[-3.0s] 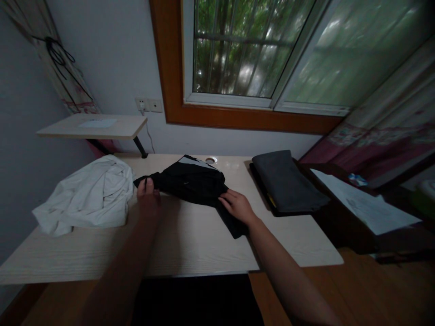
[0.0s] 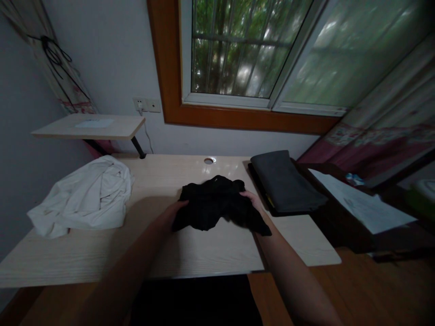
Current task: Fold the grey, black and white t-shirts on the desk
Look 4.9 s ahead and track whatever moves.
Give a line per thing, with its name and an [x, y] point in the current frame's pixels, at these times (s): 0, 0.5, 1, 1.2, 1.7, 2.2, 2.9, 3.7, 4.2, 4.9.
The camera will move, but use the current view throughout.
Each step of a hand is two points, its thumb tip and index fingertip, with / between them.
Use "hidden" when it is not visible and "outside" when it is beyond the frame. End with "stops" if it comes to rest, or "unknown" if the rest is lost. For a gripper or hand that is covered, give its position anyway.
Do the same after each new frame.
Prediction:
black Nike t-shirt: [214, 202] [203, 191] [199, 189] [199, 189] [200, 185] [202, 183] [201, 183] [201, 183] [201, 183] [201, 189]
left hand: [190, 200]/[196, 204] [156, 182]/[161, 175] [161, 184]/[149, 178] [174, 193]/[174, 192] [194, 216]/[201, 201] [181, 200]/[185, 188] [175, 190]/[176, 193] [149, 181]/[157, 172] [150, 182]/[159, 174] unknown
right hand: [238, 193]/[233, 191] [244, 189]/[240, 177] [241, 187]/[244, 176] [233, 190]/[232, 190] [219, 207]/[215, 197] [233, 189]/[233, 188] [241, 185]/[243, 179] [216, 204]/[213, 199] [220, 196]/[217, 190] [260, 186]/[257, 185]

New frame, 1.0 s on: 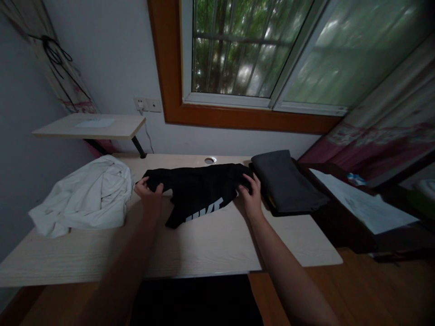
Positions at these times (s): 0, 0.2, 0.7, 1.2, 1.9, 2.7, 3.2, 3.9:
left hand: [161, 184]/[149, 178] [174, 193]/[174, 192] [194, 216]/[201, 200] [181, 200]/[185, 187] [176, 190]/[177, 193] [149, 181]/[157, 172] [150, 182]/[159, 174] unknown
right hand: [242, 187]/[244, 176] [233, 190]/[233, 190] [219, 206]/[215, 197] [233, 188]/[233, 188] [241, 184]/[244, 179] [216, 204]/[213, 199] [220, 196]/[217, 190] [260, 186]/[257, 185]

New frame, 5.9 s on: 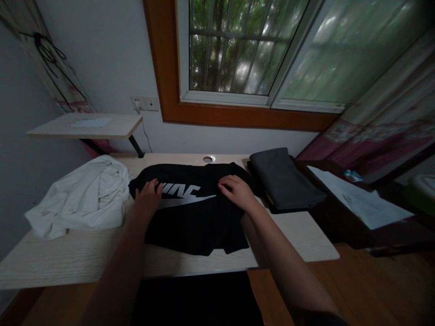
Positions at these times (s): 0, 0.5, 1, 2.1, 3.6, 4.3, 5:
black Nike t-shirt: [195, 207] [192, 218] [192, 225] stops
right hand: [219, 188]/[217, 187] [211, 218]/[201, 213] [218, 176]/[219, 171] [231, 183]/[231, 175] [215, 197]/[213, 189] [219, 198]/[217, 189] [215, 187]/[214, 178]

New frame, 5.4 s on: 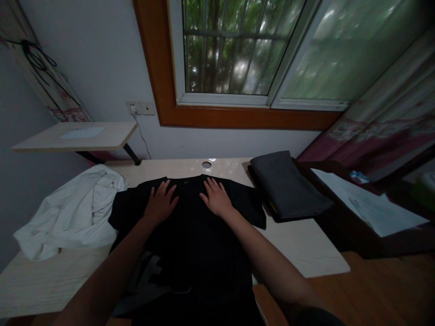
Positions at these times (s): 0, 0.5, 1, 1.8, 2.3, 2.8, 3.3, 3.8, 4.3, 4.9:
left hand: [176, 197]/[174, 187] [170, 193]/[165, 183] [177, 189]/[172, 178] [166, 190]/[169, 185] [167, 191]/[169, 184] [167, 191]/[169, 183] [167, 191]/[169, 184] [167, 191]/[169, 183] [166, 191]/[169, 183] [161, 187]/[163, 179]
right hand: [201, 194]/[205, 182] [220, 188]/[222, 178] [226, 185]/[229, 174] [233, 186]/[233, 176] [232, 187]/[229, 180] [232, 186]/[229, 179] [232, 186]/[229, 180] [232, 186]/[229, 180] [232, 186]/[229, 181] [247, 183]/[241, 178]

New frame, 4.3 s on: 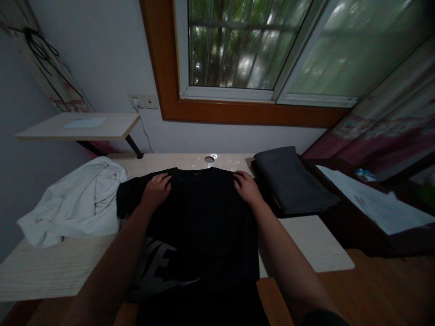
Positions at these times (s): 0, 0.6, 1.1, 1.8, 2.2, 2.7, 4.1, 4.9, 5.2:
black Nike t-shirt: [197, 227] [193, 226] [187, 224] stops
left hand: [169, 184]/[171, 177] [163, 181]/[165, 173] [156, 178]/[158, 171] [155, 178]/[157, 171] [155, 178]/[157, 171] [154, 178]/[155, 170] [154, 178]/[155, 171] [161, 186]/[165, 176] [161, 192]/[169, 182]
right hand: [235, 181]/[232, 176] [251, 177]/[245, 173] [245, 179]/[245, 177] [241, 181]/[249, 180] [239, 182]/[244, 177] [248, 176]/[250, 166] [246, 180]/[248, 177] [255, 173]/[259, 164] [254, 173]/[260, 164]

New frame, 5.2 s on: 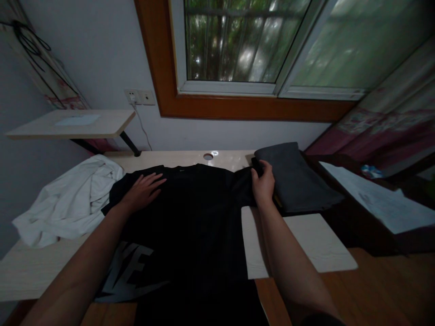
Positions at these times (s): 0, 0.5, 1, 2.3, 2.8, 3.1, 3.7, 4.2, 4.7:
left hand: [159, 191]/[166, 181] [206, 206]/[212, 196] [206, 192]/[211, 183] [223, 188]/[225, 179] [210, 174]/[213, 171] [208, 170]/[208, 162] [202, 181]/[205, 168] [196, 185]/[196, 176] [188, 184]/[193, 177]
right hand: [254, 170]/[260, 161] [252, 170]/[257, 161] [246, 173]/[257, 161] [245, 171]/[243, 165] [237, 177]/[233, 176] [228, 193]/[229, 191] [226, 199]/[224, 190] [226, 198]/[225, 193] [225, 204]/[233, 204]

